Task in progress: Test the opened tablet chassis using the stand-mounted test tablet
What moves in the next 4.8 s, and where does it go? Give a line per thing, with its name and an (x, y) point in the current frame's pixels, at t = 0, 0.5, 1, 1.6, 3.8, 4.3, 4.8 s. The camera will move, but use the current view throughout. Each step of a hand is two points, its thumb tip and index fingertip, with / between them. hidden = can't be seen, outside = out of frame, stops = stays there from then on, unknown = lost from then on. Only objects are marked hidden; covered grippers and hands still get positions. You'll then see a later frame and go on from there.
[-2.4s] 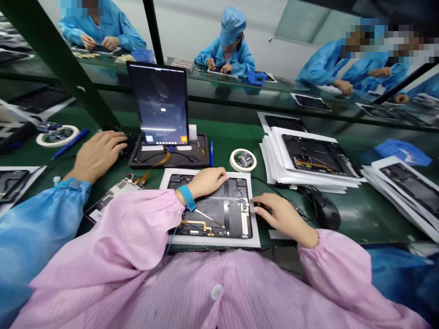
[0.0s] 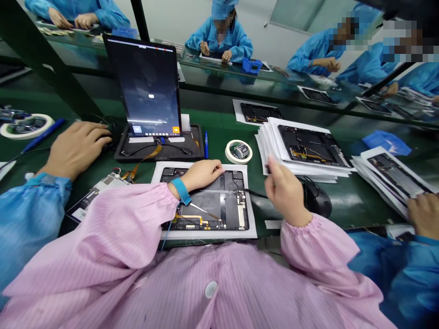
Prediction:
black adapter cable: (258, 194) (253, 194) (251, 193) (273, 200) (263, 199) stops
right hand: (270, 176)/(264, 157) (256, 196)/(254, 197) (250, 193)/(250, 196) (244, 200)/(246, 184) unknown

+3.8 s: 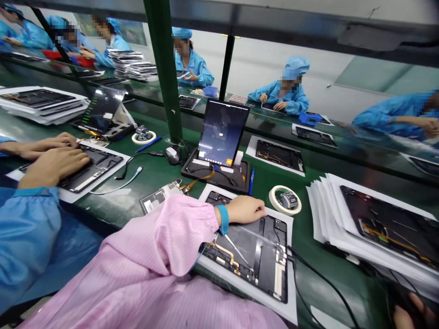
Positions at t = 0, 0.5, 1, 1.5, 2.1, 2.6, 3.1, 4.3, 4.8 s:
opened tablet chassis on white foam sheet: (246, 249) (245, 248) (243, 247) (236, 246) (238, 246) (237, 244) (234, 243) (248, 251) (248, 250)
black adapter cable: (322, 277) (322, 277) (322, 277) (305, 258) (294, 252) (297, 253) (312, 246) (315, 249) (315, 249)

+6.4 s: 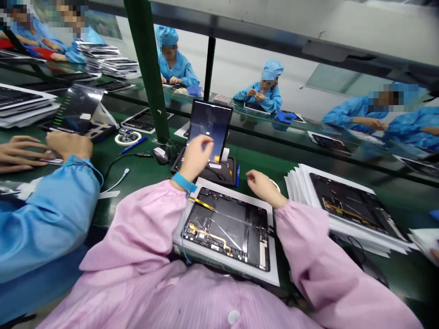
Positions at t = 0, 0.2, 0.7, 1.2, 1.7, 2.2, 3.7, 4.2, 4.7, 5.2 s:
opened tablet chassis on white foam sheet: (228, 228) (228, 228) (228, 228) (223, 231) (222, 231) (224, 230) (226, 231) (227, 234) (223, 222) (223, 218)
blue pen: (238, 175) (240, 173) (300, 191) (288, 230) (291, 233) (284, 213) (244, 180) stops
orange flex ribbon cable: (202, 204) (202, 204) (202, 204) (195, 178) (198, 176) (195, 176) (191, 179) (213, 182) (185, 184) (193, 180)
left hand: (211, 145)/(213, 142) (183, 149)/(183, 143) (195, 152)/(188, 146) (221, 209)/(216, 203) (219, 211)/(216, 204) (215, 215)/(210, 206) (210, 210)/(210, 212) (217, 188)/(219, 185) (219, 193)/(220, 192) (214, 193)/(219, 195)
right hand: (250, 181)/(246, 176) (239, 175)/(239, 168) (284, 188)/(285, 186) (268, 217)/(271, 215) (268, 220)/(273, 224) (263, 198)/(261, 193) (236, 197)/(237, 189) (237, 201)/(236, 193) (239, 203)/(237, 189) (237, 205)/(237, 191)

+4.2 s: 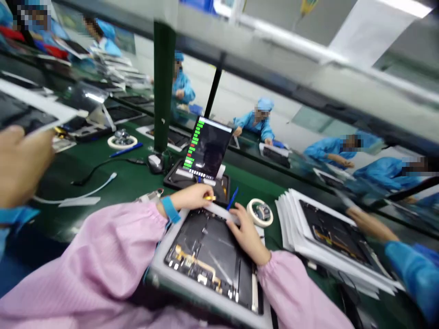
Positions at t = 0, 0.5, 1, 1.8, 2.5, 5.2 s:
opened tablet chassis on white foam sheet: (214, 259) (211, 246) (211, 240) (210, 239) (271, 157) hidden
orange flex ribbon cable: (208, 196) (176, 195) (185, 193) (211, 182) (203, 174) (212, 195)
left hand: (210, 204)/(212, 201) (210, 209)/(211, 208) (205, 210)/(210, 212) (214, 185)/(212, 188) (209, 169)/(205, 178) (217, 192)/(218, 193)
right hand: (228, 220)/(228, 212) (231, 222)/(229, 207) (228, 224)/(229, 209) (234, 219)/(235, 222) (277, 166)/(271, 168) unknown

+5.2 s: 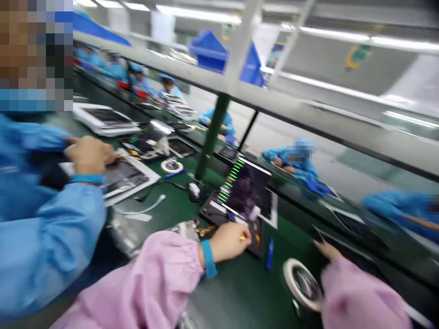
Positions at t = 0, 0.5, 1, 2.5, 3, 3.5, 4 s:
opened tablet chassis on white foam sheet: hidden (316, 234) (293, 257) hidden (246, 305) (248, 301) (242, 297)
orange flex ribbon cable: (241, 239) (211, 226) (213, 228) (221, 219) (235, 233) (221, 230) (226, 233)
left hand: (249, 240)/(250, 240) (256, 245)/(249, 238) (301, 237)/(303, 245) (220, 239)/(222, 234) (240, 238)/(237, 237) (228, 238)/(226, 237) (235, 242)/(230, 242)

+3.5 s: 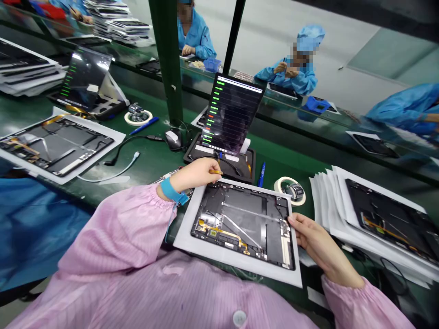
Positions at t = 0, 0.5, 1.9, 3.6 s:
orange flex ribbon cable: (215, 172) (221, 174) (206, 170) (212, 195)
left hand: (220, 178)/(219, 177) (228, 180)/(223, 180) (219, 203)/(221, 206) (230, 160)/(229, 150)
right hand: (286, 217)/(290, 224) (285, 211)/(285, 209) (225, 206)/(228, 207) (231, 201)/(228, 204)

